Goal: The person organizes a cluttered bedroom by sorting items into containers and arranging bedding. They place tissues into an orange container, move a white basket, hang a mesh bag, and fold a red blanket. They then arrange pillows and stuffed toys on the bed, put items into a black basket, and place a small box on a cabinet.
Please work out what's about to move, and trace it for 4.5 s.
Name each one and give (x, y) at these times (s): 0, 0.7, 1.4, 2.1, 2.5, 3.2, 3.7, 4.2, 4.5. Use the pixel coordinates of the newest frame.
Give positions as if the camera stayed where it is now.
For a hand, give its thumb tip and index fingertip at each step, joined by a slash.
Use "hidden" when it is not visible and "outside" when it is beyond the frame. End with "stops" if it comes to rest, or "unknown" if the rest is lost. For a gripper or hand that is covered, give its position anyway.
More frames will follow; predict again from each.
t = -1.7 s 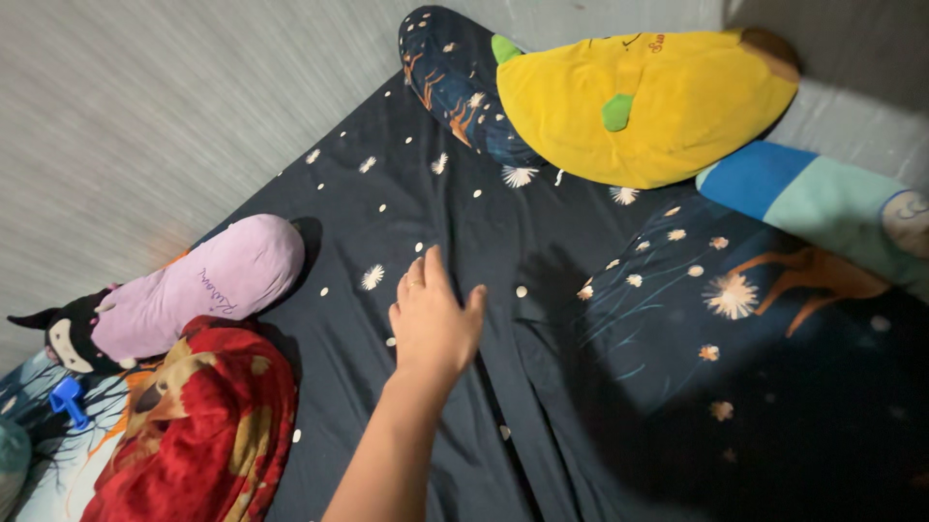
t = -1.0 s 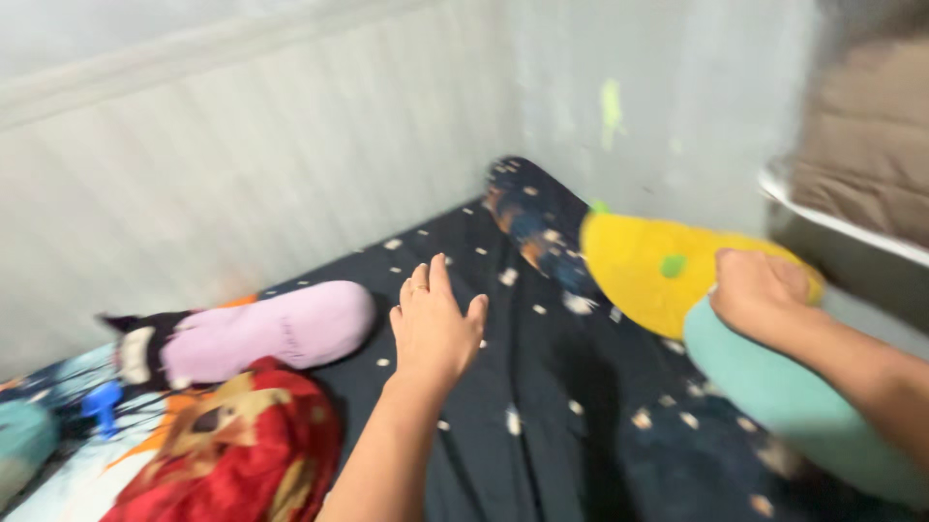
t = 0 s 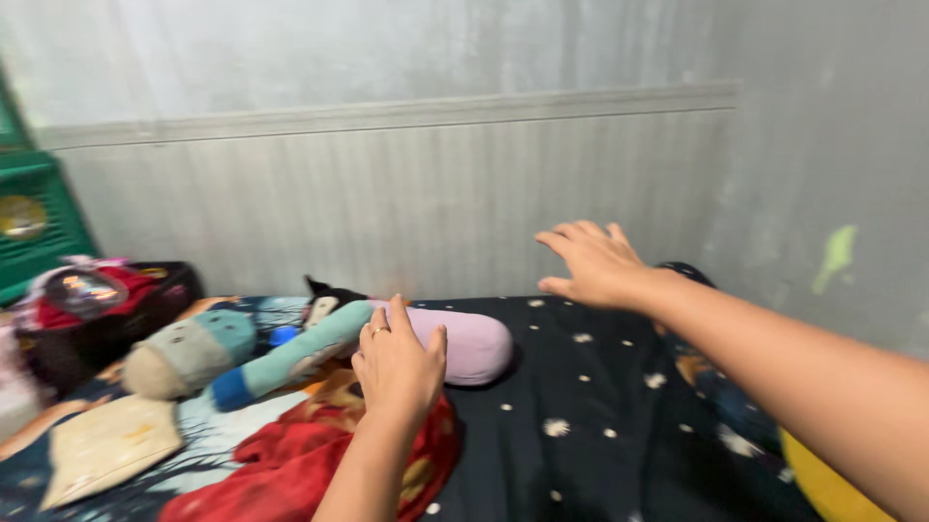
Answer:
yellow banana plush pillow: (835, 486) (872, 437) (804, 402) (776, 397) (852, 469) (773, 331) (308, 223) (148, 445) (148, 445)
left hand: (441, 330)/(393, 296) (659, 364)/(617, 330) (626, 405)/(593, 378) (618, 420)/(587, 391) (643, 402)/(609, 385) (708, 318)/(679, 308) (309, 238)/(261, 268) (417, 312)/(370, 328) (536, 382)/(483, 374)
right hand: (547, 291)/(544, 237) (917, 475)/outside (809, 496)/(805, 472) (822, 475)/(822, 480) (889, 473)/(886, 482) (738, 291)/(732, 285) (689, 276)/(688, 251) (699, 360)/(714, 324) outside/(876, 497)

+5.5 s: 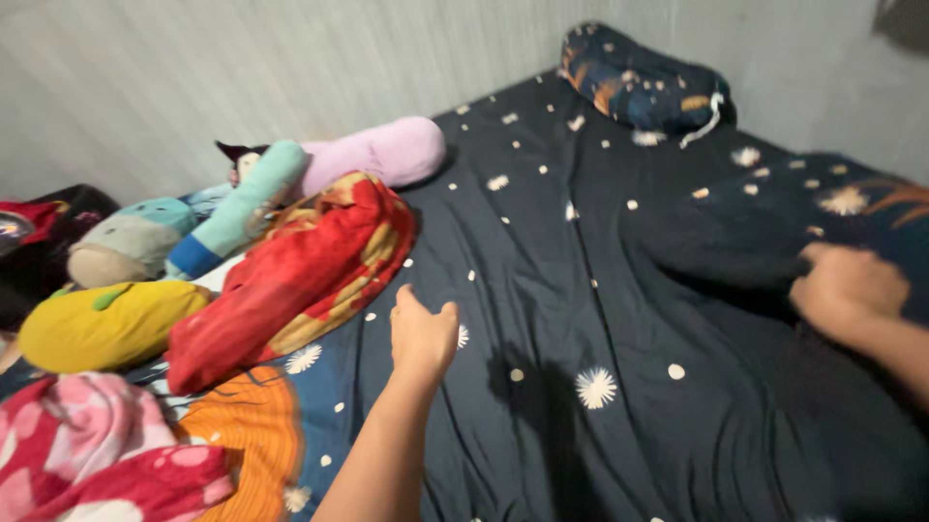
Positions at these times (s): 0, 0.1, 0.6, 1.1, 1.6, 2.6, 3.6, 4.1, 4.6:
navy deer-print pillowcase: (806, 254) (827, 252) (772, 213) (394, 348) (259, 464) (294, 468) (210, 516) outside outside
left hand: (450, 306)/(404, 285) (444, 297)/(400, 277) (419, 251)/(381, 207) (281, 436)/(170, 371) outside/(361, 499) outside/(363, 505) (387, 459)/(383, 438) outside outside
right hand: (812, 285)/(815, 266) (869, 228)/(875, 209) outside (423, 175)/(440, 150) (472, 418)/(440, 362) outside outside (516, 476)/(503, 453) (520, 509)/(509, 493)

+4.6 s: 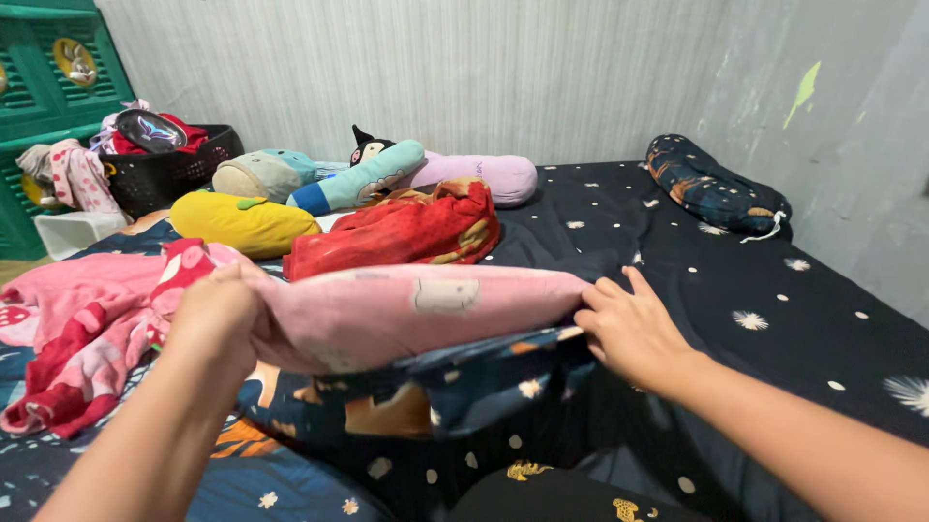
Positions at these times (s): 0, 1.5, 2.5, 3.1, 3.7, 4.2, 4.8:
navy deer-print pillowcase: (406, 391) (470, 446) (402, 429) (414, 415) (470, 333) (361, 289) (365, 333)
pink pillow: (414, 312) (335, 401) (653, 470) (653, 470) (670, 330) (643, 262) (546, 287)
left hand: (264, 303)/(272, 287) (261, 325)/(299, 311) (454, 281)/(453, 291) (293, 431)/(293, 440) (217, 295)/(213, 275) (20, 210)/(7, 208) (299, 251)/(309, 226)
right hand: (592, 345)/(588, 332) (571, 412)/(564, 389) (678, 295)/(661, 284) (546, 408)/(523, 366) (648, 213)/(626, 190) (731, 172)/(709, 165) (527, 226)/(512, 210)

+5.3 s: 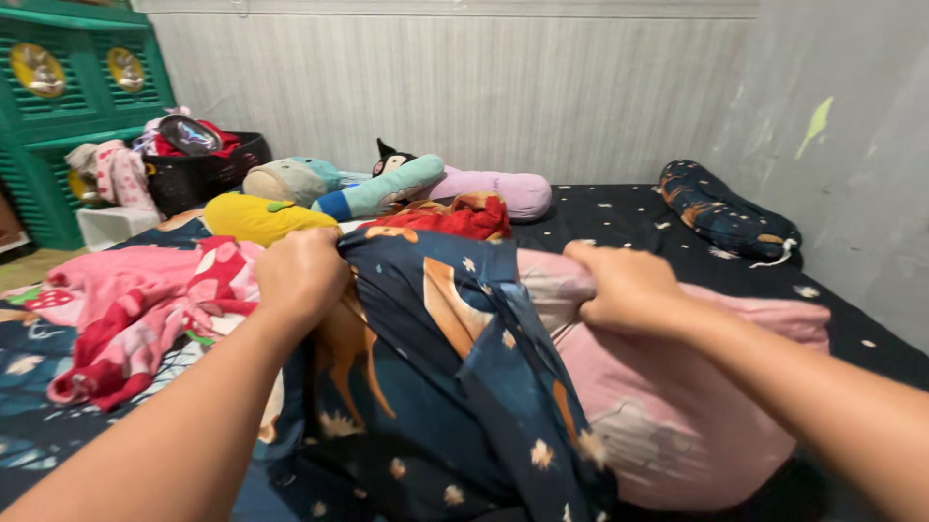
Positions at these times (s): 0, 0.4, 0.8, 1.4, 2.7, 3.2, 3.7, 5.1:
navy deer-print pillowcase: (436, 370) (436, 374) (393, 342) hidden hidden hidden hidden hidden
pink pillow: (682, 391) (633, 354) (622, 265) (856, 193) hidden hidden hidden hidden
left hand: (333, 255)/(334, 249) (302, 276)/(308, 266) (194, 307)/(204, 294) unknown
right hand: (583, 309)/(564, 265) (601, 270)/(584, 236) (644, 176)/(628, 155) (652, 97)/(640, 81) unknown

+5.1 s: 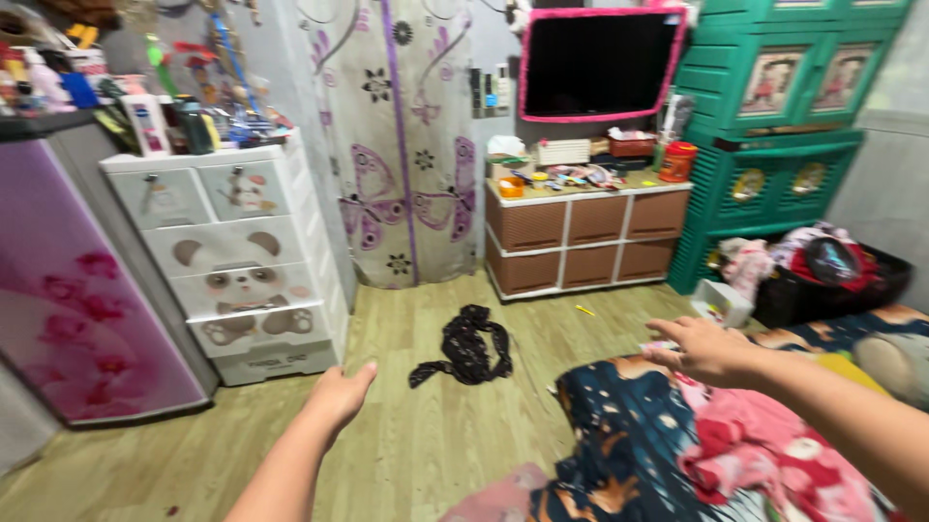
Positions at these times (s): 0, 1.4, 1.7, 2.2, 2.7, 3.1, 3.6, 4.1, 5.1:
green tissue pack: (507, 151) (507, 151) (507, 151) (507, 151) (507, 151) (507, 151) (539, 152) (537, 163) (589, 204)
left hand: (374, 365)/(341, 368) (405, 167)/(393, 163) (429, 160)/(423, 153) (470, 136)/(467, 134) (503, 137)/(504, 142) (523, 155)/(520, 167) (536, 164)/(533, 179) (530, 165)/(532, 179) (571, 176)/(576, 185)
right hand: (647, 358)/(650, 324) (468, 190)/(482, 184) (490, 182)/(505, 176) (516, 163)/(530, 157) (544, 156)/(555, 150) (553, 162)/(558, 167) (549, 166)/(550, 177) (546, 166)/(544, 176) (570, 178)/(572, 186)

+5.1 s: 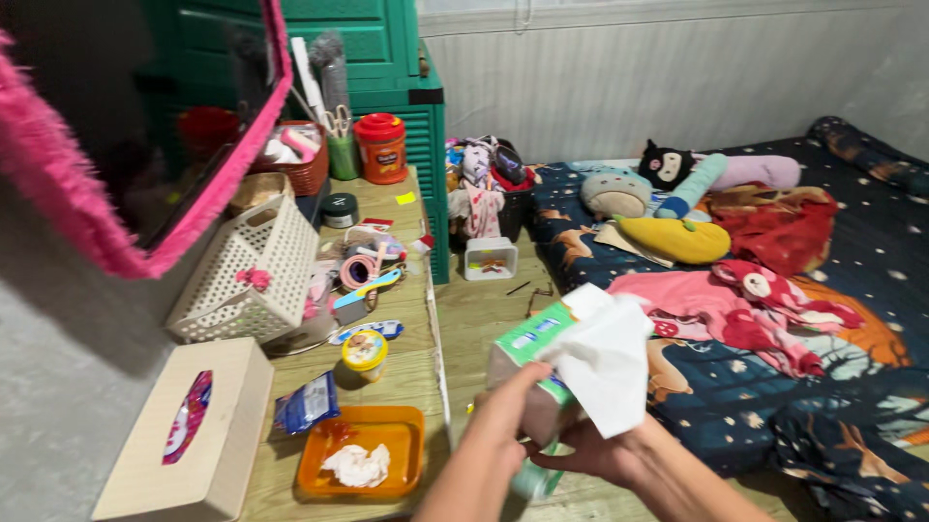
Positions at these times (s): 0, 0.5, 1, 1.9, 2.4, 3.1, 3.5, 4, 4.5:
green tissue pack: (569, 370) (801, 455) outside stops
beige tissue box: (189, 431) (189, 431) (189, 431) (102, 463) (141, 509) (781, 474) outside outside outside
left hand: (538, 370)/(545, 370) (595, 389)/(550, 388) (537, 324)/(493, 282) outside/(128, 464) (214, 512)/(187, 443) outside/(821, 478) outside outside outside
right hand: (574, 375)/(551, 384) (826, 448)/(794, 472) (779, 384)/(829, 351) (468, 415)/(472, 360) (525, 412)/(533, 356) (858, 483)/outside outside outside outside

